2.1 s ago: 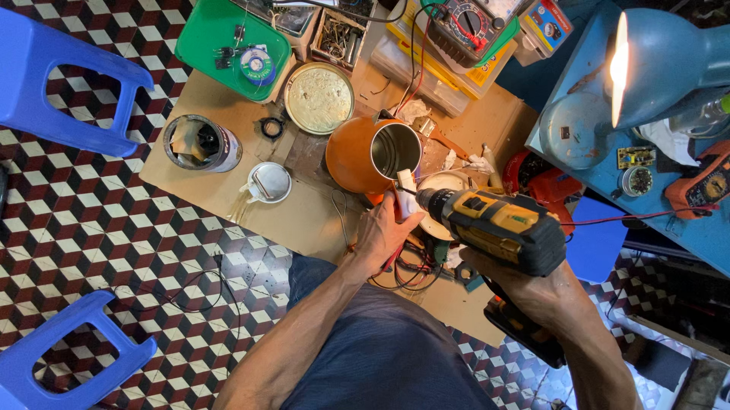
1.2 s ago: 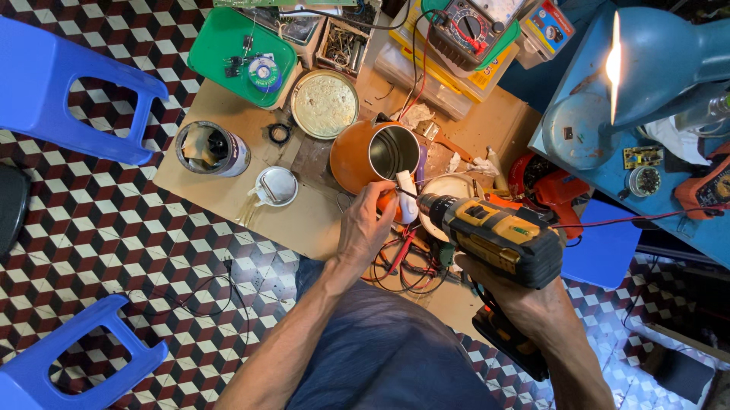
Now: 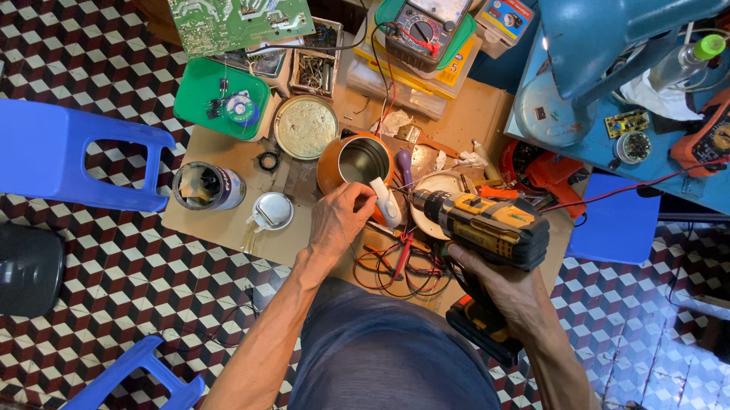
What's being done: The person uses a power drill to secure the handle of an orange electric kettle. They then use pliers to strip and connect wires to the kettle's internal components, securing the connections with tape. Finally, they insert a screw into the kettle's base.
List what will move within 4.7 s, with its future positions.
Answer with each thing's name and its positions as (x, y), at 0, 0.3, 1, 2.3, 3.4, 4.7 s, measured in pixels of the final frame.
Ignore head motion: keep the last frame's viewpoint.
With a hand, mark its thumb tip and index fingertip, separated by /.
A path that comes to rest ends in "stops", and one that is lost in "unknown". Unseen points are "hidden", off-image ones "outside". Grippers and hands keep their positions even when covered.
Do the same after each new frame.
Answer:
yellow and black cordless drill: (488, 228) (486, 229) (466, 202) (461, 220) (503, 256) (476, 347)
left hand: (373, 198)/(368, 195) (372, 197)/(366, 194) (374, 197)/(369, 195) (372, 193)/(367, 191) (371, 195)/(364, 191) (294, 135)/(297, 139)
right hand: (452, 253)/(463, 228) (451, 255)/(463, 229) (444, 235)/(443, 205) (434, 246)/(446, 225) (478, 276)/(483, 255) (439, 332)/(447, 326)

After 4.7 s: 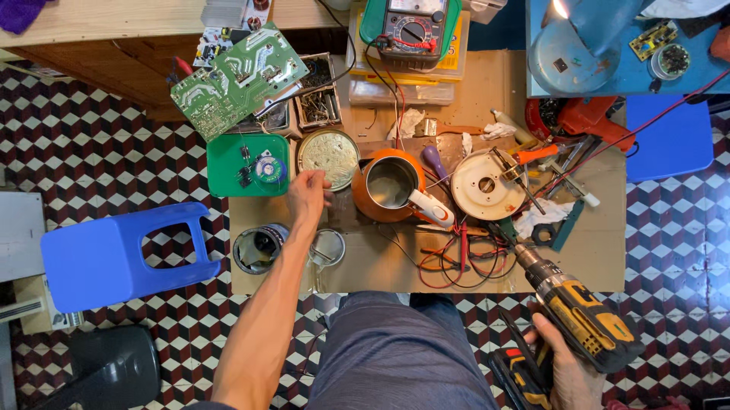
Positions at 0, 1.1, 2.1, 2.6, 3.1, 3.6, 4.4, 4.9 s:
yellow and black cordless drill: (579, 319) (616, 263) (602, 256) (564, 244) (535, 247) (539, 256) (567, 267) (619, 301)
orange electric kettle: (388, 186) (401, 178) (396, 194) (395, 195) (390, 194) (392, 193) (389, 192) (378, 194)
white kettle handle cover: (431, 208) (414, 182) (403, 204) (401, 207) (393, 204) (394, 202) (390, 198) (380, 199)
left hand: (321, 172)/(324, 174) (427, 185)/(423, 179) (389, 201)/(381, 191) (392, 206)/(385, 193) (384, 201)/(380, 191) (382, 199)/(379, 189) (375, 194)/(372, 186) (357, 193)/(354, 188)
right hand: (536, 315)/(540, 306) (546, 279)/(541, 271) (532, 272)/(528, 265) (512, 263)/(508, 234) (492, 262)/(495, 241) (492, 269)/(503, 236) (511, 281)/(515, 271) (584, 296)/(579, 285)

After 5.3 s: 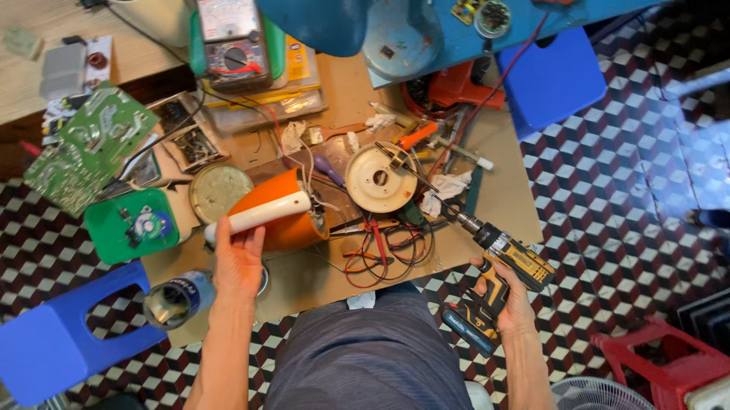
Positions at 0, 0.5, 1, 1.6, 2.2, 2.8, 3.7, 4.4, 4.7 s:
yellow and black cordless drill: (511, 262) (430, 215) (365, 224) (503, 282) (525, 225) (502, 232) stops
orange electric kettle: (277, 213) (267, 196) (267, 196) (267, 196) (277, 209) (285, 217) (297, 209) (302, 210) (292, 215)
white kettle handle cover: (260, 215) (223, 173) (223, 173) (223, 173) (267, 183) (272, 222) (233, 261) hidden hidden
left hand: (222, 221)/(233, 215) (242, 233)/(263, 230) (209, 225)/(218, 218) (167, 198)/(165, 189) (258, 199)/(249, 176) (268, 240)/(255, 219) (204, 305)/(185, 281) (268, 271)/(242, 250) (274, 227)/(249, 196)
right hand: (497, 265)/(490, 256) (422, 233)/(409, 216) (357, 247)/(355, 230) (496, 270)/(487, 259) (506, 223)/(502, 223) (299, 235)/(319, 221) (306, 233)/(324, 229) (311, 232)/(322, 232) (334, 224)/(337, 228)

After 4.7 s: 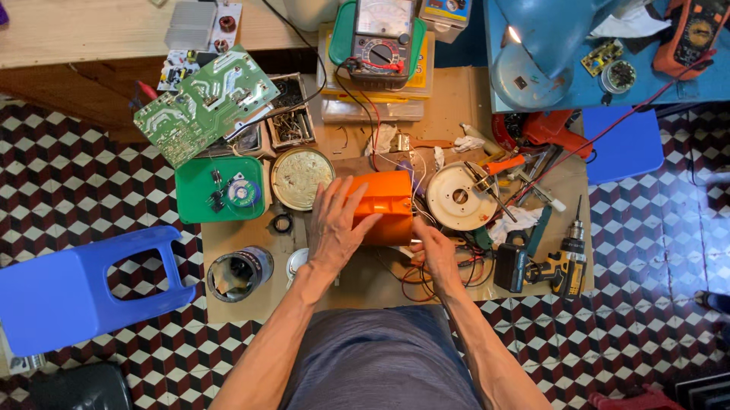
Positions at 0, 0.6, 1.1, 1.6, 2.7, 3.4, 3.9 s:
left hand: (377, 215)/(363, 181) (376, 218)/(366, 187) (379, 221)/(368, 190) (378, 221)/(366, 191) (363, 208)/(362, 202) stops
right hand: (417, 225)/(412, 229) (447, 203)/(442, 197) (415, 174)/(409, 181) (429, 195)/(423, 190) (424, 212)/(422, 197) (418, 209)/(416, 199) (371, 214)/(366, 200)

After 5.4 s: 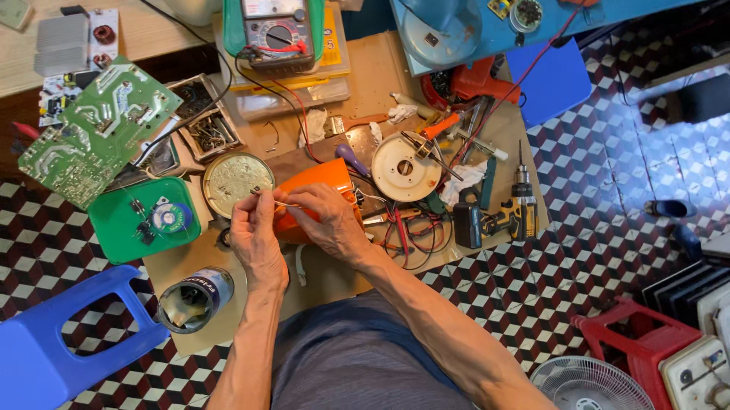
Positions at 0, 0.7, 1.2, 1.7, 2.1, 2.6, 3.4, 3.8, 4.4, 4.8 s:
red and black needle-nose pliers: (390, 216) (390, 216) (390, 216) (439, 252) (552, 210) (384, 208) (330, 232) (328, 226) (318, 222) (317, 221)
left hand: (265, 196)/(265, 192) (287, 190)/(289, 179) (281, 191)/(281, 177) (286, 185)/(290, 168) (299, 183)/(301, 169) (296, 182)/(300, 176) (305, 198)/(307, 186) stops
right hand: (291, 212)/(289, 197) (443, 226)/(442, 228) (417, 235)/(431, 231) (425, 253)/(423, 259) (534, 222)/(521, 211) (381, 233)/(379, 228) (338, 236)/(327, 249) (338, 229)/(324, 249) (326, 230)/(314, 251) (325, 229)/(319, 255)

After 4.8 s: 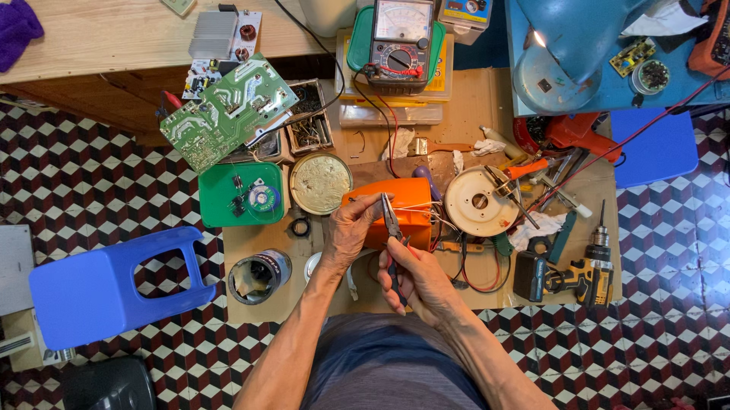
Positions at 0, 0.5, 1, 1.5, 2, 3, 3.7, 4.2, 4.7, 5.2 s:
red and black needle-nose pliers: (394, 231) (392, 238) (391, 236) (397, 235) (394, 236) (391, 237) (396, 240) (411, 187) (429, 165) (432, 212)
left hand: (381, 205)/(386, 196) (381, 206)/(385, 199) (386, 208)/(385, 205) (387, 206)/(384, 205) (390, 206)/(385, 205) (390, 207)/(382, 208) (391, 210)/(386, 209) (392, 220)/(393, 218) (391, 203)/(395, 200) (391, 198)/(397, 195)
right hand: (399, 240)/(386, 264) (396, 248)/(368, 262) (395, 241)/(369, 254) (402, 241)/(386, 262) (396, 246)/(382, 266) (394, 245)/(382, 267) (396, 250)/(384, 269) (403, 215)/(414, 210) (411, 183)/(417, 194) (428, 229)/(432, 243)

